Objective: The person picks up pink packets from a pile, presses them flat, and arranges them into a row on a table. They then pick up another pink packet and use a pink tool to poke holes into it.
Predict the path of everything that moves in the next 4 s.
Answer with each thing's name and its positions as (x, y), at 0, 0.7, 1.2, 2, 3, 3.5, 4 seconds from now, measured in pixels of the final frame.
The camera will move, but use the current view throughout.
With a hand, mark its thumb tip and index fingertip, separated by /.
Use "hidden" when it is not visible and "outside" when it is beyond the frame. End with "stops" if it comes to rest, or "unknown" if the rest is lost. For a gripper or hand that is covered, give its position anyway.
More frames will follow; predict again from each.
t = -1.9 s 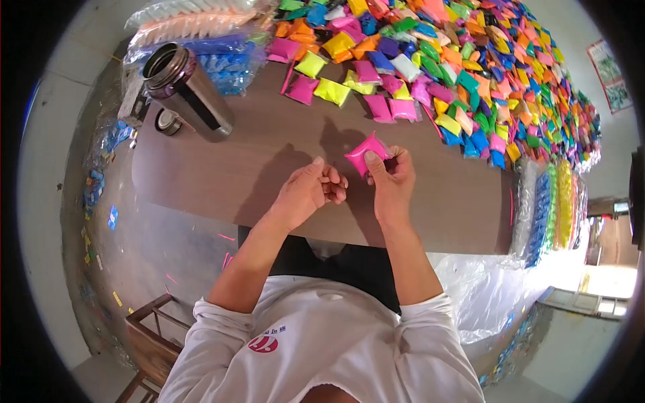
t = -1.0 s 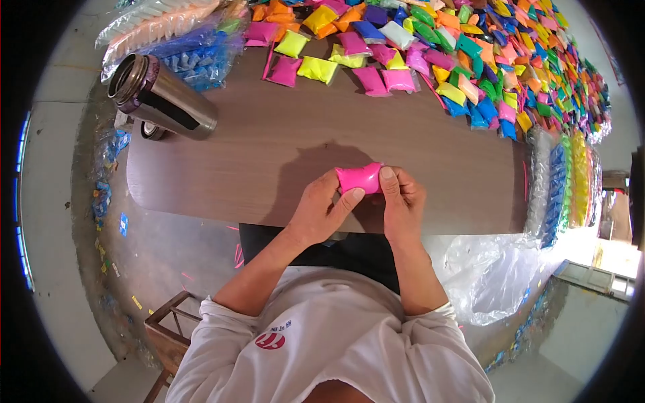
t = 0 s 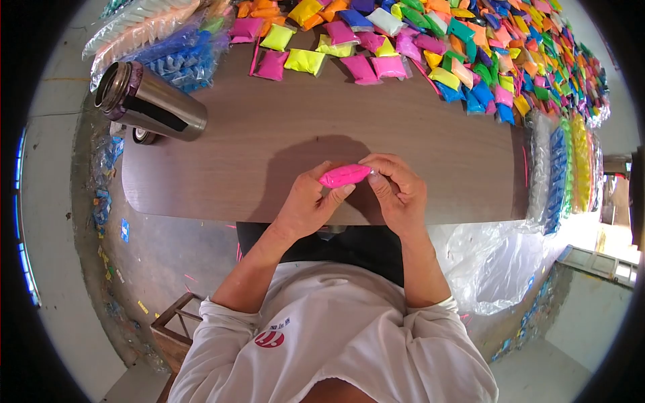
left hand: (353, 187)/(353, 174) (346, 179)/(349, 185) (348, 180)/(351, 186) (346, 173)/(349, 188) (355, 182)/(342, 192) stops
right hand: (368, 174)/(365, 165) (375, 167)/(364, 167) (370, 166)/(364, 166) (378, 161)/(367, 167) (379, 159)/(365, 160) (398, 155)/(388, 154) (400, 149)/(388, 162)

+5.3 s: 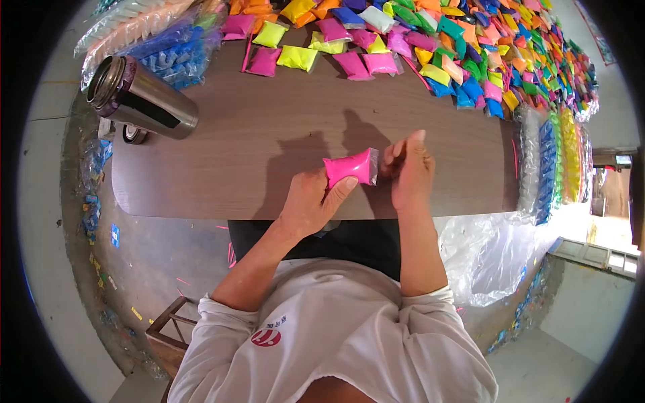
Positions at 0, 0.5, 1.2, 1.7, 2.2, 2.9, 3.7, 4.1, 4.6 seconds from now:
pink packet: (351, 168) (346, 168) (349, 167) (353, 174) (346, 171) (337, 173) (348, 169) (342, 171) (351, 173)
right hand: (407, 134)/(388, 152) (371, 153)/(365, 153) (409, 143)/(391, 139) (318, 150)/(320, 111) (460, 222)/(467, 207) (331, 177)/(326, 158) (354, 175)/(356, 163) (357, 170)/(356, 168) (382, 153)/(382, 145)

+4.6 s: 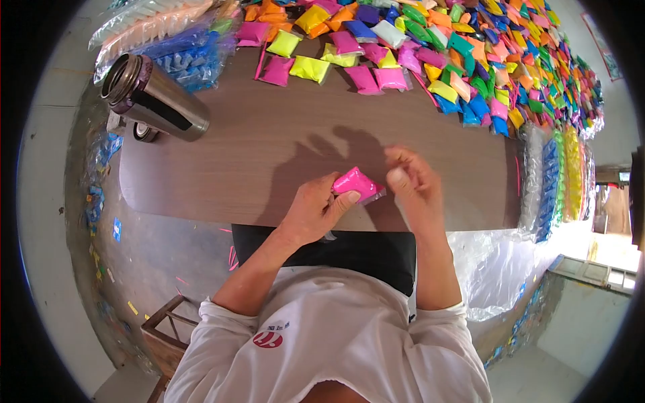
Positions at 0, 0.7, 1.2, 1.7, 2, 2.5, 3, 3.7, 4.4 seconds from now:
pink packet: (357, 185) (271, 126) (260, 119) stops
pink packet: (276, 71) (276, 71) (276, 71) (274, 63) (349, 125) (338, 174) (346, 175) (341, 175) (346, 179)
left hand: (359, 195)/(342, 194) (352, 194)/(350, 193) (351, 196)/(347, 197) (350, 192)/(344, 195) (321, 169)/(340, 189) (342, 181)/(344, 181) (347, 187)/(351, 185) (344, 185)/(341, 185) (351, 188)/(344, 186)
right hand: (388, 168)/(388, 160) (275, 119)/(282, 111) (263, 103)/(270, 100) (272, 68)/(278, 57) (364, 131)/(354, 116) (354, 199)/(353, 178) (354, 191)/(357, 170) (356, 184)/(355, 173) (380, 172)/(369, 171)

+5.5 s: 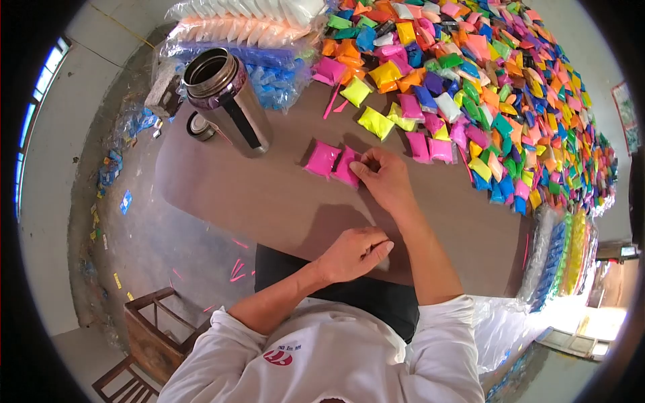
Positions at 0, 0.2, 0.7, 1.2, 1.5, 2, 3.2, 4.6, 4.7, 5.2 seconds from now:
pink packet: (418, 146) (418, 146) (418, 146) (416, 142) (413, 158) (417, 235) (378, 175) stops
pink packet: (433, 123) (433, 123) (433, 123) (433, 123) (433, 123) (433, 123) (433, 123) (426, 210) (415, 232) (403, 230)
right hand: (353, 167)/(363, 165) (333, 159)/(348, 155) (312, 161)/(330, 154) (411, 147)/(425, 139) (406, 157)/(413, 153) (431, 235)/(422, 219) (385, 172)/(398, 158) (429, 224)/(430, 199) (422, 243)/(418, 216) (418, 233)/(417, 208)

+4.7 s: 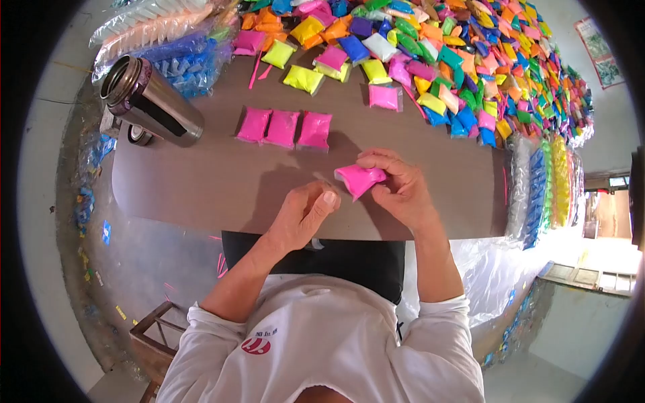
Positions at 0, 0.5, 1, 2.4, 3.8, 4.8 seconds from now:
pink packet: (360, 179) (344, 179) (347, 178) (348, 138) (335, 132) (335, 132)
pink packet: (333, 57) (333, 57) (333, 57) (333, 57) (362, 99) (346, 189)
left hand: (333, 197)/(330, 206) (336, 198)/(333, 202) (336, 197)/(335, 208) (339, 201)/(331, 206) (331, 194)/(330, 205) (348, 211)/(343, 201)
right hand: (374, 191)/(359, 162) (359, 179)/(356, 152) (354, 177)/(349, 161) (352, 130)/(367, 123) (374, 104)/(371, 95) (345, 193)/(338, 185)

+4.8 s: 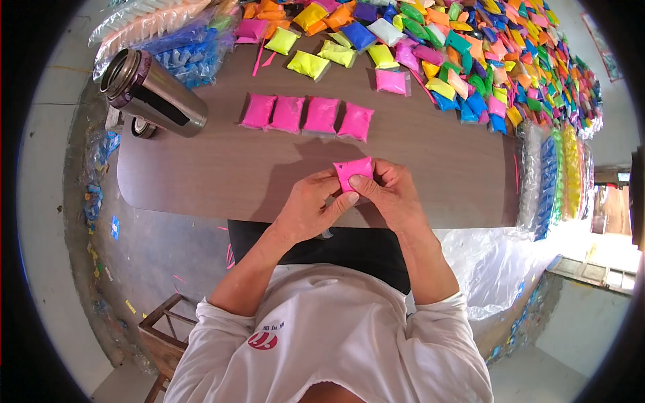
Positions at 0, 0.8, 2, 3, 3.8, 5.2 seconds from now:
pink packet: (354, 174) (387, 127) hidden (363, 116) stops
pink packet: (251, 30) (251, 30) (240, 31) (363, 178) (398, 120) (394, 120)
right hand: (353, 179)/(345, 170) (383, 125)/(401, 102) (246, 36)/(246, 22) (366, 184)/(358, 169) (397, 117)/(403, 108) (488, 117)/(496, 106)

